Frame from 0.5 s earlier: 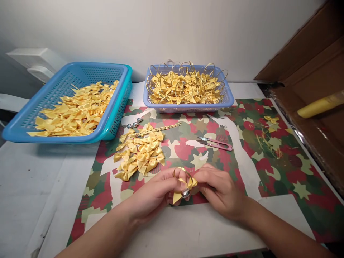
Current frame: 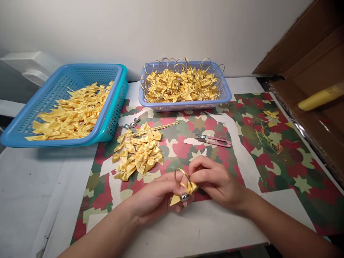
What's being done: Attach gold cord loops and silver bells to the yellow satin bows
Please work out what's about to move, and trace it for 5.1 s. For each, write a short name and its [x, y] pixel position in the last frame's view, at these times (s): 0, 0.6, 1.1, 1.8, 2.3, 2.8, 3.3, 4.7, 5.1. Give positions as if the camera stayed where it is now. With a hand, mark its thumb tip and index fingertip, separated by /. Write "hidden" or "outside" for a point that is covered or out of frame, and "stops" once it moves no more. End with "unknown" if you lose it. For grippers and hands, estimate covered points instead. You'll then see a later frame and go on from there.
yellow satin bow with gold loop and silver bell: [184, 192] [186, 193] [189, 204] [186, 199] [182, 192] [182, 189] [184, 185] [184, 175] [183, 172]
left hand: [188, 192]/[182, 190] [189, 196]/[186, 194] [192, 208]/[189, 207] [190, 204]/[188, 197] [184, 195]/[181, 193] [184, 191]/[180, 190] [187, 188]/[179, 188] [185, 176]/[178, 181] [184, 170]/[177, 179]
right hand: [196, 178]/[190, 190] [200, 181]/[192, 192] [201, 191]/[196, 203] [203, 194]/[192, 196] [203, 188]/[192, 193] [206, 186]/[196, 194] [205, 184]/[196, 193] [206, 177]/[192, 182] [200, 177]/[193, 183]

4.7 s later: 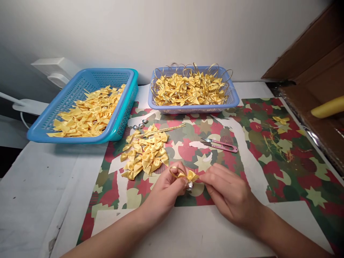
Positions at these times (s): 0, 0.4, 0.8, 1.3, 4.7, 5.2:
yellow satin bow with gold loop and silver bell: [189, 178] [189, 175] [189, 175] [190, 176] [188, 169] [188, 172]
left hand: [190, 178]/[183, 183] [189, 173]/[182, 181] [191, 172]/[183, 181] [194, 174]/[184, 184] [189, 169]/[181, 174] [183, 179]/[179, 181]
right hand: [211, 181]/[197, 185] [205, 181]/[198, 186] [201, 180]/[198, 189] [197, 178]/[197, 187] unknown

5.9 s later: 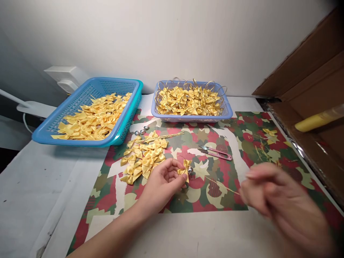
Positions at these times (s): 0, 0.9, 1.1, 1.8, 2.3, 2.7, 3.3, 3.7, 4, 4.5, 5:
yellow satin bow with gold loop and silver bell: [186, 171] [192, 177] stops
left hand: [189, 173]/[183, 172] [192, 179]/[189, 179] [192, 179]/[190, 179] [194, 178]/[188, 176] [193, 178]/[188, 177] [191, 182]/[189, 181] [190, 177]/[187, 185] [191, 175]/[189, 183] [189, 178]/[188, 184] [189, 182]/[189, 187] [186, 178]/[186, 184]
right hand: [264, 184]/[248, 182] [202, 181]/[199, 189] [202, 181]/[199, 189] [200, 181]/[199, 190] stops

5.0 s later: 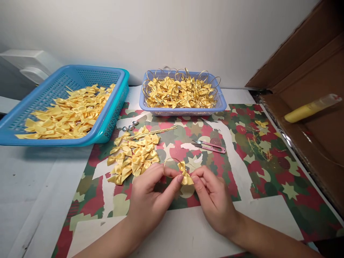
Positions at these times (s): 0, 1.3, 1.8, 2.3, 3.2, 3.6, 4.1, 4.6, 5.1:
yellow satin bow with gold loop and silver bell: [184, 173] [184, 175] [184, 174] [185, 174] [184, 174] [183, 175] [183, 173] [183, 175] [181, 182]
right hand: [194, 176]/[194, 187] [194, 177]/[193, 188] [193, 177]/[193, 188] [194, 177]/[192, 188] [193, 175]/[193, 187] [192, 176]/[192, 189] [191, 175]/[192, 188] [190, 176]/[190, 189] [187, 182]/[185, 190]

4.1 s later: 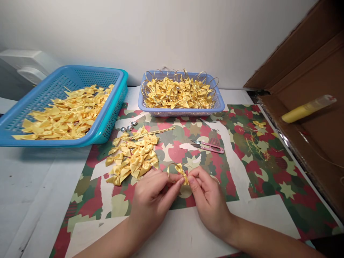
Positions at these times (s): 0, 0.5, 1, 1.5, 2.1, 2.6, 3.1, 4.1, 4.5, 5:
yellow satin bow with gold loop and silver bell: [182, 173] [182, 175] [180, 182] [180, 180] [181, 179] [182, 177] [186, 175] stops
left hand: [180, 180]/[183, 184] [178, 179]/[177, 181] [177, 177]/[178, 185] [176, 172]/[175, 183] [174, 174]/[173, 183] [175, 174]/[174, 185] [180, 175]/[181, 179] [182, 176]/[181, 183] [185, 180]/[184, 184] [184, 178]/[184, 182]
right hand: [190, 175]/[190, 188] [188, 176]/[189, 189] [185, 182]/[183, 190] [189, 180]/[186, 188] [188, 181]/[188, 189] [186, 180]/[189, 191] [191, 177]/[190, 187] [189, 182]/[188, 192] [188, 182]/[191, 194] [188, 180]/[188, 189]

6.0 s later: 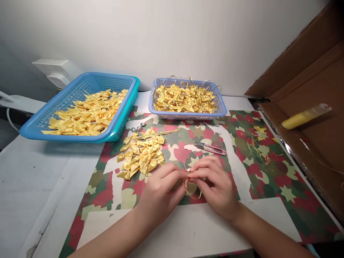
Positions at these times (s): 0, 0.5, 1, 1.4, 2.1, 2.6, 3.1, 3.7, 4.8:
yellow satin bow with gold loop and silver bell: [189, 179] [187, 172] [186, 172] [184, 171] [197, 165] [185, 141] [188, 144] [182, 144] hidden
needle with yellow thread: [186, 165] [213, 177] [246, 151] [224, 133] [217, 122] [200, 133] [198, 131] [184, 128] [188, 138]
left hand: [186, 179]/[190, 181] [181, 172]/[183, 177] [181, 172]/[183, 177] [175, 168]/[184, 165] [209, 120]/[204, 145] [189, 117]/[194, 102] [192, 123]/[196, 136] [183, 130]/[191, 141] [193, 145]/[184, 160]
right hand: [195, 175]/[188, 179] [246, 176]/[251, 182] [288, 128]/[290, 134] [256, 113]/[260, 114] [239, 107]/[242, 111] [203, 129]/[203, 137] [200, 127]/[202, 129] [189, 139]/[177, 130] [188, 145]/[187, 132]

